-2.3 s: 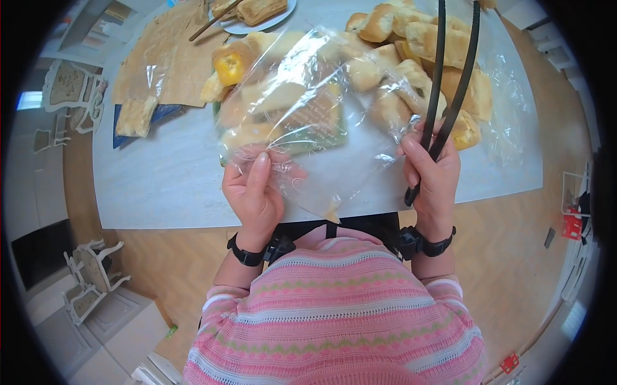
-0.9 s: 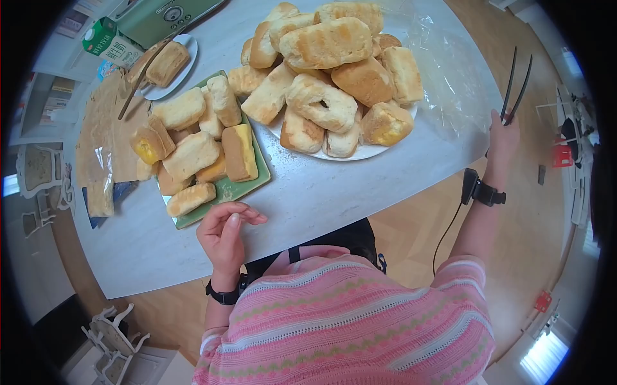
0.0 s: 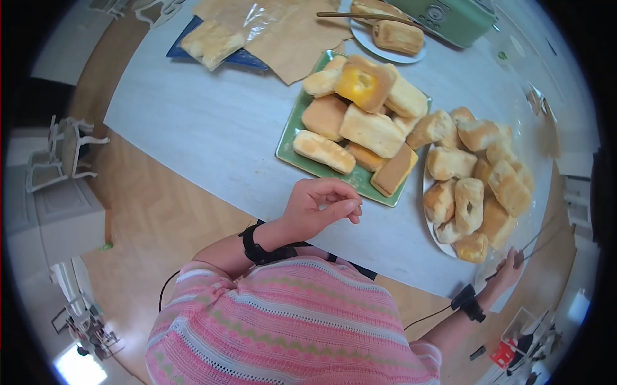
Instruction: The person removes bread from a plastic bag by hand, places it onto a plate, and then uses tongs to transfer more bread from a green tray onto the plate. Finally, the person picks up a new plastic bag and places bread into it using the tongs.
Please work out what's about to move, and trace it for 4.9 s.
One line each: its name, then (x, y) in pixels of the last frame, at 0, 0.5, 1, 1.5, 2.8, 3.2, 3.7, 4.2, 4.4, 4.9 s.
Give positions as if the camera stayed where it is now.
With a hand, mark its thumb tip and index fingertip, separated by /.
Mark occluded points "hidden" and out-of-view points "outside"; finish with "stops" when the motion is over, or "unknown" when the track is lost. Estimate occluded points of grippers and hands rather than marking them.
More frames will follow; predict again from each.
black tongs: (523, 254) (539, 228) (481, 184) (451, 174) (339, 156) (275, 112) (243, 77) (236, 89) (228, 91) (215, 108)
clear printed plastic bag: (229, 34) (229, 34) (232, 35) (228, 35) (208, 63) (207, 65) (209, 63) (209, 70) (206, 74) (208, 79)
oblong golden bread roll: (211, 43) (211, 43) (213, 41) (215, 40) (209, 56) (209, 55) (212, 57) (211, 63) (184, 70) (175, 86)
oblong golden bread roll: (197, 38) (197, 38) (198, 36) (198, 39) (189, 50) (189, 50) (191, 50) (198, 51) (196, 53) (207, 55)
oblong golden bread roll: (224, 50) (224, 50) (226, 49) (228, 48) (206, 82) (206, 82) (207, 85) (209, 91) (201, 98) (204, 110)
left hand: (347, 203)/(356, 200) (250, 110)/(253, 96) (207, 45)/(199, 51) (196, 57)/(196, 61) (175, 74)/(182, 73) (177, 74)/(183, 71) (175, 76)/(182, 66) (177, 75)/(188, 67) (171, 66)/(191, 62) (172, 70)/(191, 62)
right hand: (513, 249)/(518, 250) (507, 240)/(522, 231) (434, 226)/(461, 205) (408, 219)/(434, 198) (346, 219)/(365, 184) (283, 164)/(290, 132) (255, 100)/(256, 99) (248, 112)/(252, 95) (249, 115)/(250, 90) (257, 148)/(249, 117)

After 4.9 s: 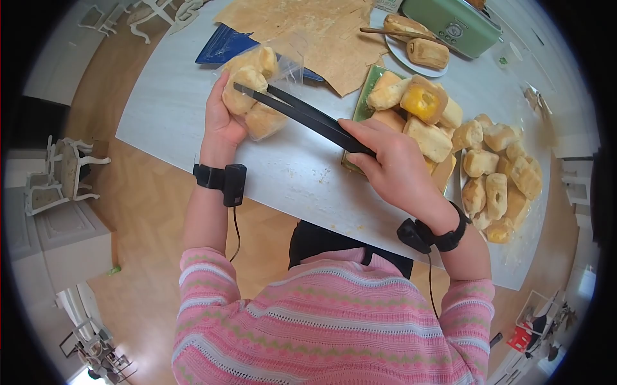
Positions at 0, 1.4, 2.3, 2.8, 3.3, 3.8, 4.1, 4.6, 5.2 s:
black tongs: (308, 116) (486, 183) (471, 184) (437, 197) (476, 196) (475, 205) (481, 199) (477, 201) (425, 234)
clear printed plastic bag: (260, 87) (362, 142) (376, 158) (400, 189) (370, 192) (358, 172) (366, 174) (367, 174) (366, 181)
oblong golden bread roll: (244, 90) (463, 122) (458, 124) stops
oblong golden bread roll: (258, 61) (294, 116) (330, 128) (376, 161) (441, 155) (441, 172) (446, 173) stops
oblong golden bread roll: (266, 118) (332, 187) (359, 200) (372, 228) (342, 223) (326, 211) (333, 212) (338, 210) (340, 217)
left hand: (226, 73)/(245, 66) (300, 144)/(332, 127) (327, 148)/(356, 137) (353, 163)/(376, 158) (309, 162)/(334, 147) (290, 156)/(314, 140) (304, 156)/(326, 141) (303, 153)/(326, 138) (305, 142)/(341, 139)
right hand: (358, 157)/(348, 128) (483, 229)/(486, 205) (482, 238)/(488, 214) (466, 237)/(469, 212) (490, 241)/(491, 220) (488, 240)/(489, 223) (489, 237)/(493, 219) (488, 254)/(495, 230) (466, 253)/(464, 227)

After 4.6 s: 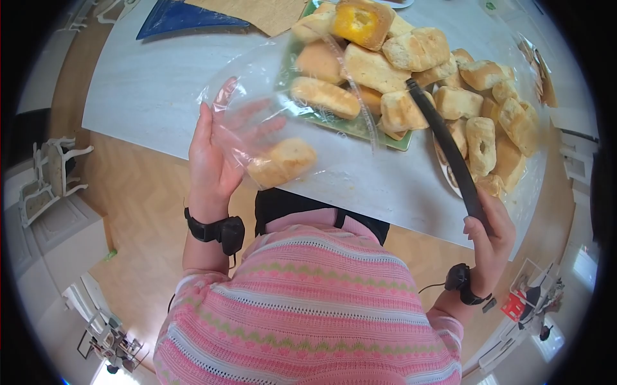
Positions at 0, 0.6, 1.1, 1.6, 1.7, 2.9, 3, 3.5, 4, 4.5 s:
black tongs: (451, 149) (371, 187) (383, 162) (410, 105) (412, 107) (522, 179) (504, 164) (443, 89) (469, 93) (462, 93)
clear printed plastic bag: (289, 116) (283, 122) (268, 112) (226, 99) (221, 96) (197, 90) (207, 89) (217, 93) (225, 89) (231, 86)
oblong golden bread roll: (281, 163) (281, 171) (296, 140) (332, 64) (334, 64) (337, 69) stops
left hand: (201, 103)/(235, 82) (201, 91)/(246, 79) (185, 96)/(224, 77) (157, 101)/(187, 79) (152, 104)/(181, 81) (166, 120)/(184, 101) (175, 117)/(194, 99) (178, 116)/(195, 97) (186, 109)/(206, 92) (192, 106)/(212, 89)
right hand: (467, 221)/(478, 191) (428, 220)/(423, 181) (439, 204)/(434, 167) (448, 160)/(450, 130) (448, 161)/(452, 128) (500, 221)/(521, 197) (491, 215)/(511, 187) (451, 161)/(475, 128) (462, 146)/(491, 127) (455, 144)/(479, 127)

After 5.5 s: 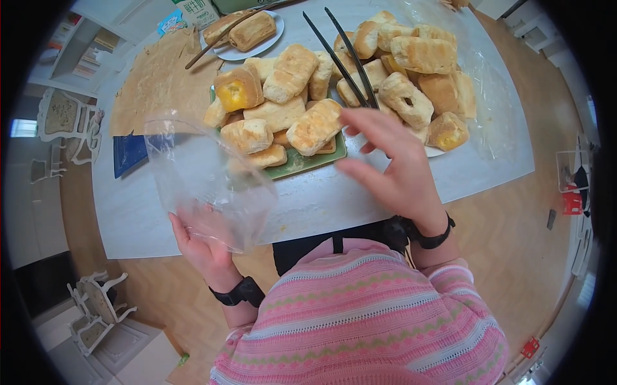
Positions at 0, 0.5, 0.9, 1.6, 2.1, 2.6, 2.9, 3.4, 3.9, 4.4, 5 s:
clear printed plastic bag: (210, 183) (344, 124) (440, 127) (496, 110) (493, 110) (493, 110) (493, 110) (493, 110) (493, 110) (493, 110) (512, 101)
left hand: (175, 217)/(183, 197) (283, 171)/(274, 144) (353, 154)/(364, 134) (357, 207)/(363, 192) (329, 211)/(337, 196) (296, 202)/(314, 196) (266, 200)/(289, 205) (252, 191)/(262, 172) (255, 190)/(264, 162) (244, 159)/(263, 138) (291, 147)/(306, 131)
right hand: (349, 161)/(357, 105) (379, 192)/(387, 131) (507, 158)/(495, 154) (503, 119)/(517, 110) (475, 117)/(477, 105) (487, 126)/(480, 120) (441, 157)/(425, 162) (347, 184)/(338, 184) (387, 161)/(375, 162) (497, 133)/(509, 125) (520, 138)/(524, 129)

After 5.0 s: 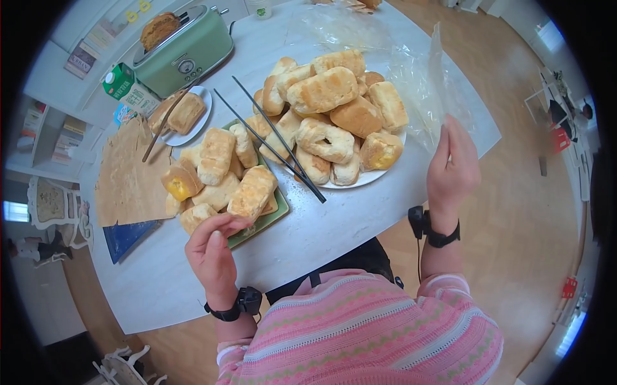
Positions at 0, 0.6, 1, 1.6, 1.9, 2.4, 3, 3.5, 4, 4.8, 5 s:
black tongs: (280, 146) (280, 146) (280, 146) (280, 146) (280, 146) (280, 146) (280, 146) (280, 146) (268, 135) (350, 214) (346, 222)
clear printed plastic bag: (434, 91) (196, 186) (191, 253) (192, 278) (179, 290) (181, 282) (182, 275) (193, 250) (192, 244) (186, 245) (184, 244)
left hand: (215, 234)/(228, 215) (187, 243)/(203, 221) (182, 288)/(191, 289) (168, 289)/(179, 293) (159, 297)/(147, 289) (174, 293)/(147, 282) (159, 281)/(166, 268) (163, 277)/(168, 265) (165, 276)/(169, 261) (165, 277)/(169, 266) (165, 278)/(170, 267)
right hand: (449, 130)/(450, 119) (257, 260)/(239, 252) (218, 239)/(198, 208) (206, 289)/(203, 287) (197, 304)/(190, 302) (189, 294)/(185, 292) (185, 307)/(176, 306) (225, 253)/(208, 239) (274, 167)/(267, 138) (366, 255)/(357, 228) (364, 258)/(355, 237)

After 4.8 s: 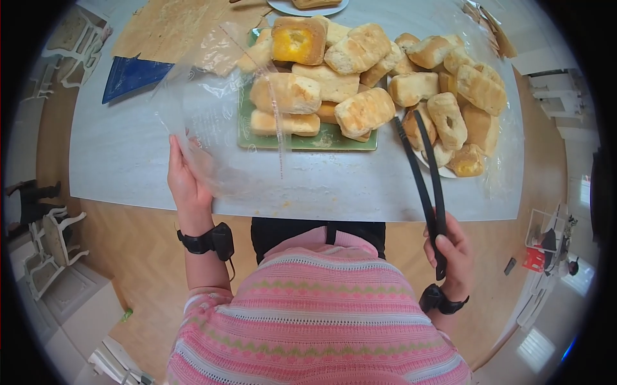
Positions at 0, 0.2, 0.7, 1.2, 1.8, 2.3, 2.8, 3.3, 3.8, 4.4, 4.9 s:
black tongs: (430, 193) (417, 197) (412, 182) (409, 179) (420, 168) (323, 162) (307, 177) (301, 168) (294, 173) (292, 170) (439, 114)
clear printed plastic bag: (224, 116) (222, 113) (227, 114) (230, 115) (243, 121) (249, 147) (250, 159) (258, 163) (262, 166) (264, 163) (251, 158)
oblong golden bread roll: (364, 112) (364, 112) (364, 112) (360, 114) (365, 89) (239, 115) (224, 141) (226, 137) (217, 131) (222, 133) (205, 132)
left hand: (171, 142)/(186, 129) (171, 143)/(186, 131) (174, 145)/(189, 131) (176, 143)/(192, 129) (176, 146)/(191, 131) (202, 167)/(217, 145) (209, 167)/(214, 136) (206, 162)/(233, 142) (193, 155)/(215, 147) (201, 146)/(212, 129) (180, 149)/(198, 129)
right hand: (440, 238)/(435, 210) (429, 240)/(422, 215) (421, 221)/(417, 194) (420, 220)/(419, 191) (428, 224)/(425, 187) (361, 215)/(352, 178) (356, 222)/(344, 187) (347, 213)/(338, 180) (348, 215)/(335, 182) (349, 213)/(339, 176) (454, 171)/(451, 142)

